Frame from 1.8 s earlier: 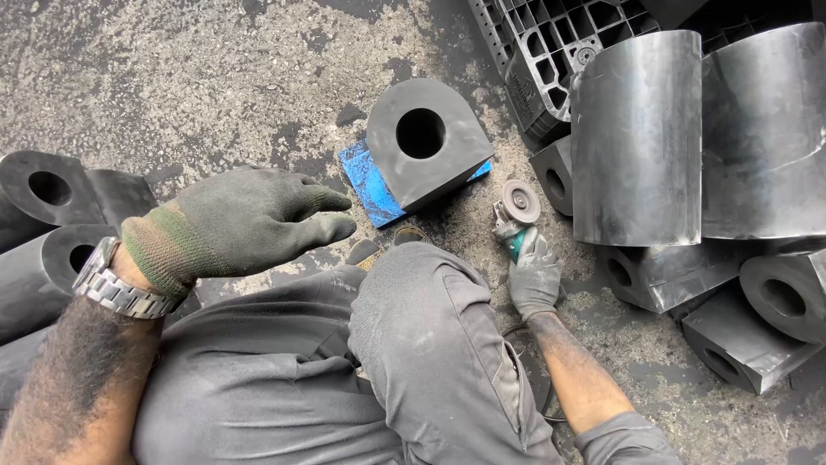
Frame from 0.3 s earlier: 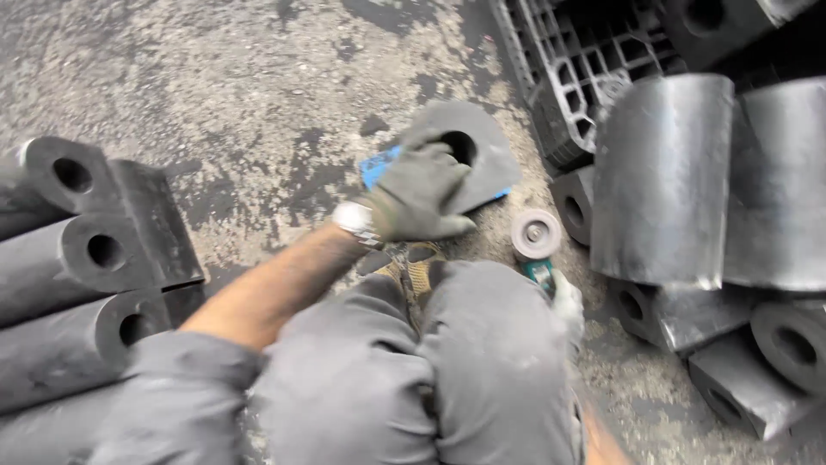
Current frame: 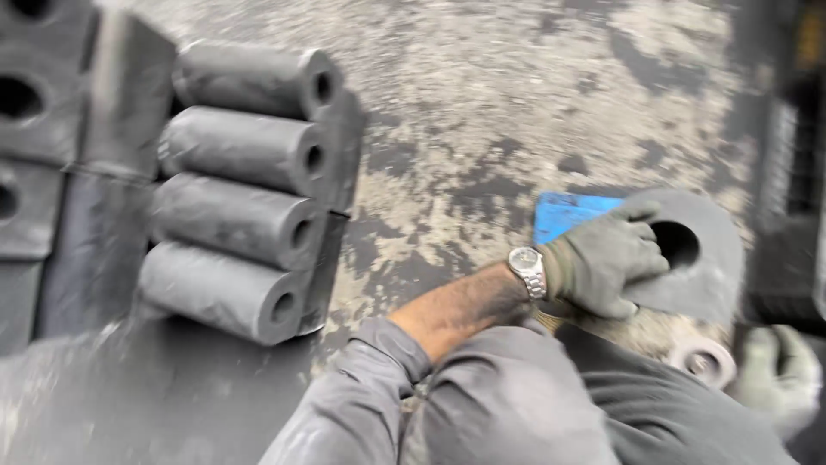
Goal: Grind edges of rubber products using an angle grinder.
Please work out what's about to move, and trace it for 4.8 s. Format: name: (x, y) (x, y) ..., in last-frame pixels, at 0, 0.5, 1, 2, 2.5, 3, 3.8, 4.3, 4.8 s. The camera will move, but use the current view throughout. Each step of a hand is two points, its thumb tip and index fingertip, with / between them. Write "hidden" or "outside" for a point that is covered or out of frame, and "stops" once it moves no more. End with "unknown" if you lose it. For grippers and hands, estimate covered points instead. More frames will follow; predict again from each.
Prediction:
black D-shaped rubber block with bore: (678, 256) (567, 264) (276, 146) (187, 95) stops
black D-shaped rubber block with bore: outside outside outside outside outside (820, 385) outside (755, 227) (640, 252)
left hand: (632, 304)/(644, 273) (526, 283)/(505, 271) (179, 247)/(149, 186) (223, 142)/(198, 153) (784, 370)/(771, 333) (741, 353)/(710, 320) (559, 277)/(529, 247) (555, 267)/(525, 240) (578, 256)/(534, 233)
right hand: (738, 341)/(757, 335) (655, 261)/(639, 260) (348, 94)/(378, 76) unknown

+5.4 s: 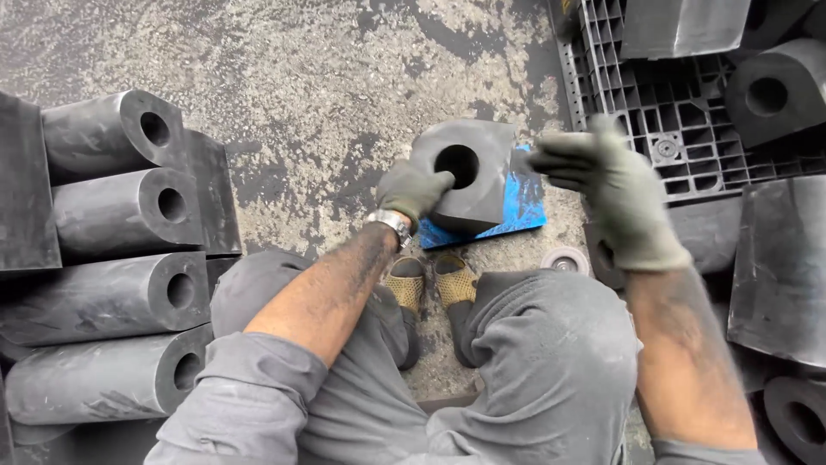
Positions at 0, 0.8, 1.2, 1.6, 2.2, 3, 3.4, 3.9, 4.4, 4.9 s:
black D-shaped rubber block with bore: (465, 178) (499, 167) (503, 174) (500, 179) (451, 223) (460, 163) (467, 162) stops
teal angle grinder with green disc: (565, 266) (573, 274) (584, 276) (691, 259) (726, 298) (479, 280) (476, 270) (455, 265) stops
left hand: (456, 179)/(433, 173) (482, 149)/(510, 113) (484, 150)/(506, 116) (496, 142)/(489, 121) outside/(646, 385) (463, 136)/(450, 127) (459, 138)/(454, 132) stops
right hand: (608, 121)/(545, 148) (586, 308)/(577, 312) (569, 284)/(567, 283) (687, 265)/(658, 248) (787, 315)/(658, 238) (497, 295)/(482, 296) (491, 295)/(482, 296) (473, 293)/(464, 292) (478, 284)/(468, 286) (476, 285)/(468, 285)

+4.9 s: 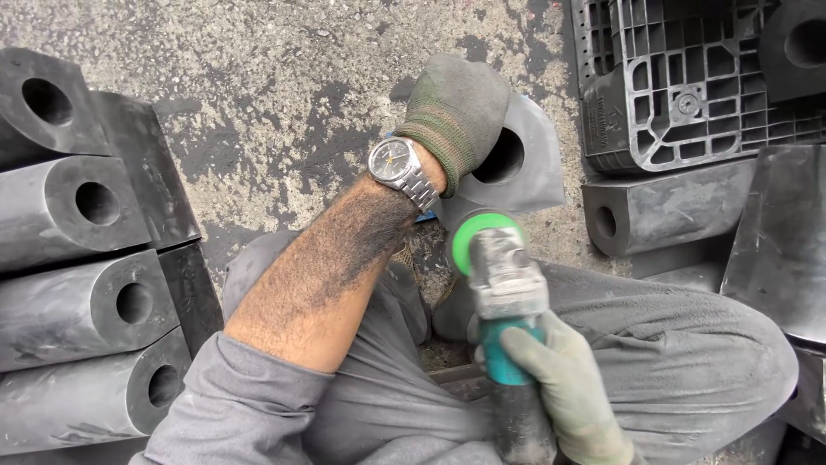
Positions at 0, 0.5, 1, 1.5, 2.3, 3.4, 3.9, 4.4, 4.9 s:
teal angle grinder with green disc: (508, 325) (502, 328) (573, 332) (527, 319) (554, 323) (548, 325) (534, 315) (544, 317) (572, 316)
left hand: (488, 118)/(478, 112) (488, 123)/(473, 116) (488, 120)/(477, 113) (491, 111)/(475, 107) (497, 107)/(487, 105) (498, 103)/(493, 102) (494, 104)/(494, 99) (499, 105)/(497, 100) (504, 93)/(505, 88)
right hand: (516, 330)/(500, 317) (512, 331)/(496, 316) (586, 334)/(558, 317) (527, 320)/(512, 307) (552, 326)/(533, 311) (546, 325)/(529, 311) (530, 314)/(516, 302) (541, 316)/(524, 301) (568, 320)/(549, 300)

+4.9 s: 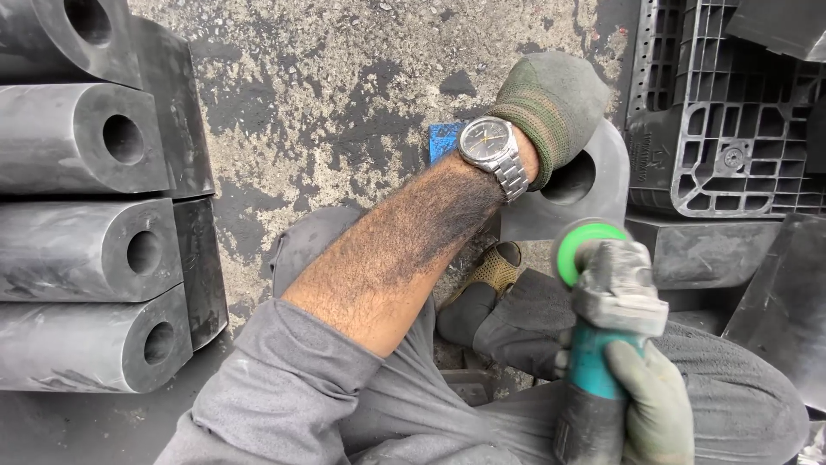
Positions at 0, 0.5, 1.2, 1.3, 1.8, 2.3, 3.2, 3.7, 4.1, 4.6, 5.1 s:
black D-shaped rubber block with bore: (565, 181) (561, 179) (560, 179) (559, 177) (556, 175) (551, 177) (557, 178) (556, 177) (555, 176) (544, 198) (542, 198)
teal angle grinder with green disc: (607, 338) (604, 333) (618, 319) (581, 319) (582, 311) (583, 325) (594, 333) (579, 343) (667, 346) (566, 373) (595, 357)
left hand: (575, 107)/(576, 103) (565, 107)/(560, 105) (567, 111)/(560, 109) (568, 111)/(560, 109) (558, 104)/(546, 104) (545, 112)/(525, 108) (529, 119)/(523, 111) (524, 129)/(527, 112) (551, 159)/(525, 128) (559, 167)/(586, 156) (539, 174)/(539, 141)
right hand: (606, 343)/(581, 319) (599, 339)/(578, 319) (623, 315)/(596, 299) (594, 317)/(571, 300) (597, 313)/(572, 296) (599, 325)/(572, 310) (602, 335)/(574, 317) (588, 343)/(561, 326) (681, 352)/(639, 322) (563, 381)/(544, 361) (588, 360)/(563, 347)

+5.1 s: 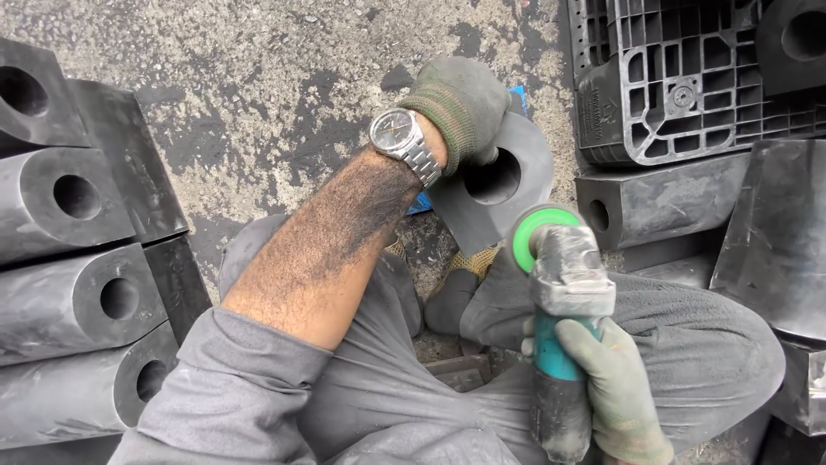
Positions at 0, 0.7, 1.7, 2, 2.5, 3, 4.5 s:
teal angle grinder with green disc: (564, 325) (524, 345) (513, 329) (565, 304) (583, 288) (585, 274) (542, 333)
left hand: (482, 154)/(476, 122) (486, 159)/(470, 120) (489, 156)/(468, 123) (489, 156)/(470, 121) (484, 172)/(462, 128) (480, 169)/(463, 130) (487, 163)/(487, 135)
right hand: (554, 329)/(534, 321) (527, 349)/(511, 336) (517, 327)/(502, 316) (555, 305)/(535, 300) (574, 293)/(550, 289) (580, 279)/(554, 283) (542, 335)/(522, 327)

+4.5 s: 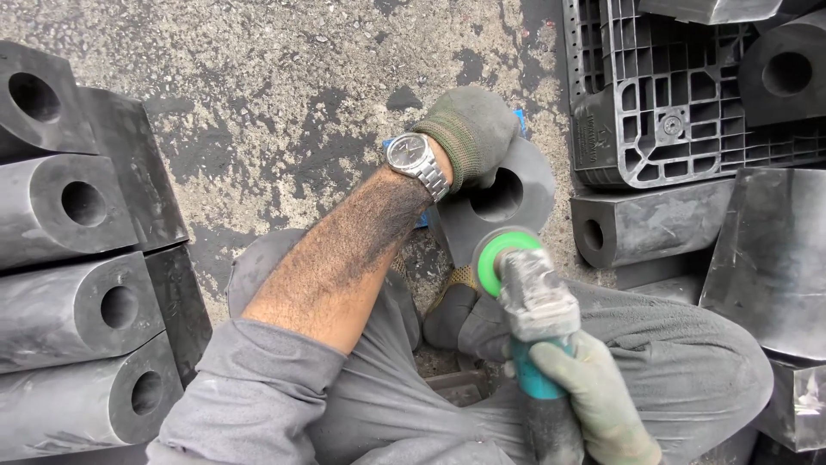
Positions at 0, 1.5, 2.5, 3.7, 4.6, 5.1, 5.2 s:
black D-shaped rubber block with bore: (493, 198) (474, 196) (477, 198) (478, 200) (460, 202) stops
teal angle grinder with green disc: (538, 344) (538, 321) (565, 293) (576, 328) (502, 359) (537, 333) (528, 339)
left hand: (484, 177)/(485, 150) (465, 180)/(448, 138) (466, 157)/(458, 135) (476, 180)/(447, 148) (462, 156)/(473, 146) (455, 139)/(446, 121) (456, 136)/(449, 121)
right hand: (538, 346)/(519, 338) (536, 326)/(517, 318) (560, 302)/(539, 302) (580, 329)/(553, 322) (497, 372)/(486, 350) (528, 343)/(511, 337) (521, 348)/(504, 341)

